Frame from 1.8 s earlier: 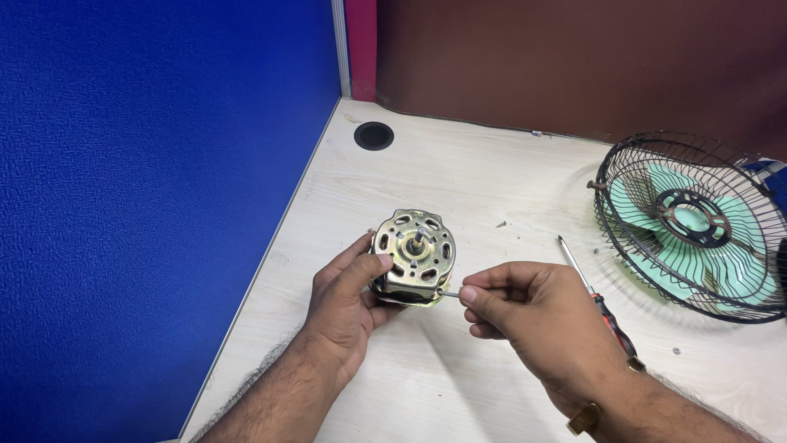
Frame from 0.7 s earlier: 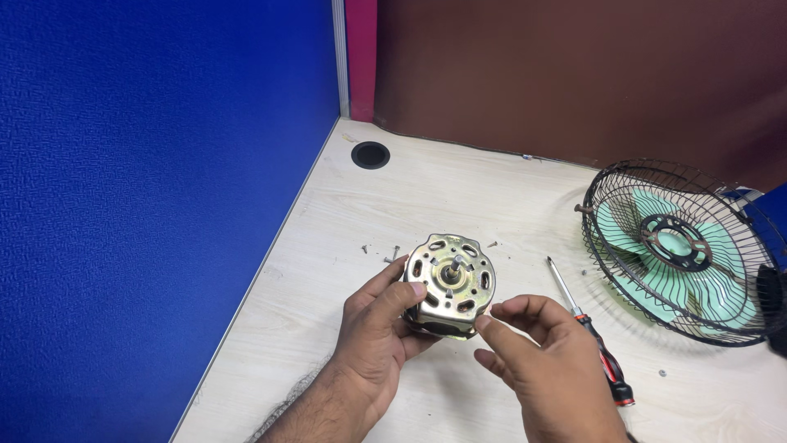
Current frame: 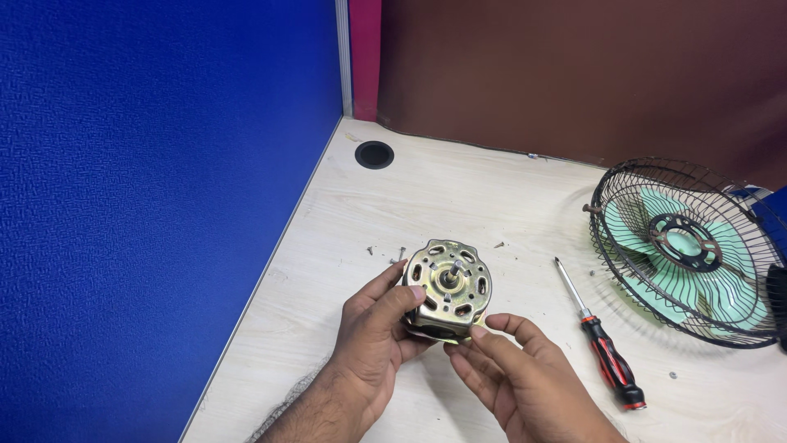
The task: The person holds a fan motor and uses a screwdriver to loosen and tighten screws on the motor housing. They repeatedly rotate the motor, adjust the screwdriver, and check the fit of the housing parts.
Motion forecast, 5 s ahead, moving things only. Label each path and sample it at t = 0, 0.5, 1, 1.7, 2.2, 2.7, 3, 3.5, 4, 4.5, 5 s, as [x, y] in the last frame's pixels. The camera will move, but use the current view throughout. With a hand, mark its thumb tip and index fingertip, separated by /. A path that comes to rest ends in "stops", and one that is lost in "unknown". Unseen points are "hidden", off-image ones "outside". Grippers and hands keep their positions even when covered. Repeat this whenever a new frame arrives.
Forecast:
metal fan motor: [446, 290] [453, 309] [452, 308] [448, 306] [474, 276] [482, 272] [483, 256] [488, 264] [485, 260] [478, 262] [474, 264]
small metal nut: [673, 375] [673, 375] [673, 375] [673, 375] [610, 351] [535, 322] [539, 293] [537, 289] [536, 284] [535, 280] [516, 284]
left hand: [421, 280]/[417, 270] [438, 320]/[440, 278] [474, 347]/[461, 306] [456, 319]/[468, 305] [473, 277]/[482, 272] [485, 291]/[505, 280] [492, 271]/[506, 262] [511, 274]/[504, 249] [502, 266]/[503, 250] [489, 256]/[493, 258] [488, 256]/[491, 260]
right hand: [486, 321]/[483, 325] [484, 337]/[489, 328] [478, 350]/[491, 329] [683, 388]/[685, 376] [694, 388]/[689, 379] [538, 335]/[545, 312] [544, 307]/[545, 283] [547, 295]/[543, 276] [540, 296]/[537, 284] [540, 287]/[538, 277] [516, 303]/[516, 291]

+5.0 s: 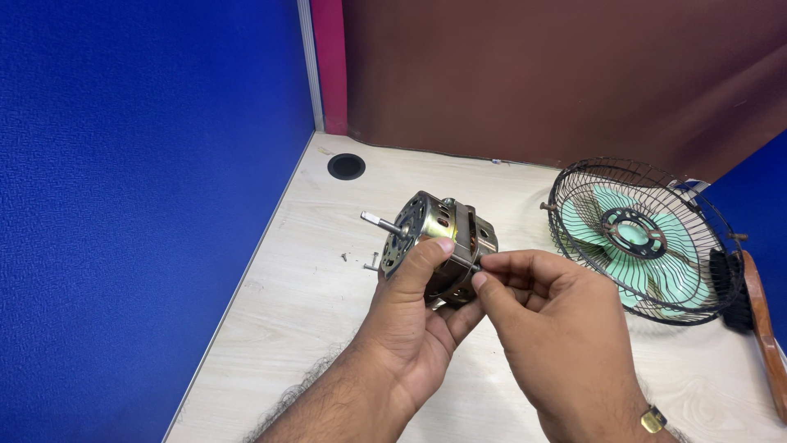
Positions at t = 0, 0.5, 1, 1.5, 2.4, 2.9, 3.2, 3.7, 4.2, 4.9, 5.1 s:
metal fan motor: [438, 250] [438, 249] [442, 253] [440, 254] [440, 262] [444, 255] [444, 257] [449, 262] stops
left hand: [447, 239]/[454, 248] [441, 237]/[454, 244] [444, 241]/[459, 249] [442, 237]/[456, 252] [446, 251]/[460, 258] [449, 245]/[462, 250] [454, 244]/[466, 252] [456, 250]/[459, 255] [459, 245]/[455, 263] [463, 249]/[456, 264] [463, 247]/[466, 255]
right hand: [477, 284]/[478, 274] [478, 284]/[480, 269] [488, 272]/[494, 270] [498, 256]/[494, 259] [489, 270]/[493, 272] [495, 283]/[502, 272] [497, 288]/[505, 273] [496, 288]/[507, 271] [502, 274]/[509, 273] [503, 274]/[510, 272] [503, 284]/[512, 273]

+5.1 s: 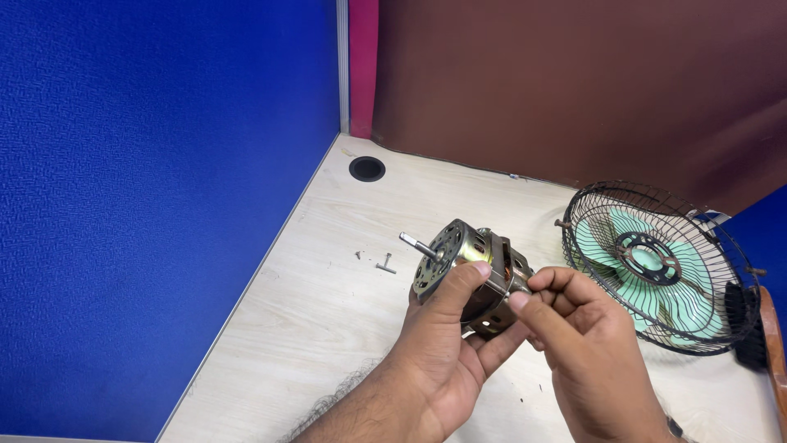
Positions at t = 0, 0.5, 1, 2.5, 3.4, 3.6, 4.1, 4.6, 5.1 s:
metal fan motor: [471, 278] [471, 278] [472, 278] [477, 291] [482, 288] [484, 285] [489, 288] [422, 279] [422, 299]
red and black screwdriver: hidden hidden hidden [537, 278] [537, 278] [537, 278] [537, 278] [537, 278] [572, 328]
left hand: [486, 262]/[485, 269] [483, 261]/[482, 271] [482, 261]/[485, 275] [490, 271]/[486, 283] [497, 270]/[478, 279] [497, 269]/[496, 277] [509, 275]/[474, 285] [453, 313]/[400, 263] [444, 349]/[409, 270]
right hand: [520, 301]/[529, 291] [518, 302]/[527, 289] [515, 297]/[525, 284] [524, 306]/[532, 301] [526, 310]/[533, 299] [532, 305]/[536, 296] [533, 313]/[544, 320] [539, 393]/[584, 357] [589, 378]/[599, 348]

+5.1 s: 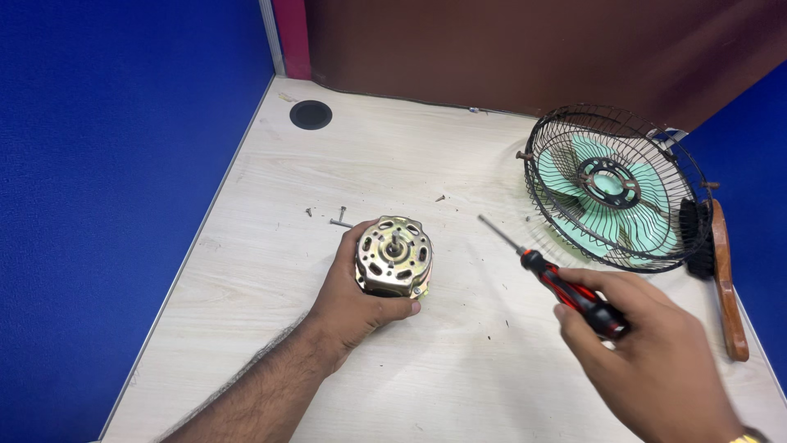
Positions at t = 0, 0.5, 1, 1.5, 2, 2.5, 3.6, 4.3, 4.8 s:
red and black screwdriver: [550, 274] [547, 303] [529, 309] [530, 302] [524, 266] [523, 257] [511, 259] [516, 254] [509, 259]
right hand: [568, 319]/[577, 288] [585, 328]/[592, 298] [554, 328]/[563, 304] [561, 318]/[572, 295] [598, 250]/[568, 228] [570, 221]/[565, 204] [558, 222]/[535, 208] [566, 219]/[543, 202] [568, 207]/[563, 217]

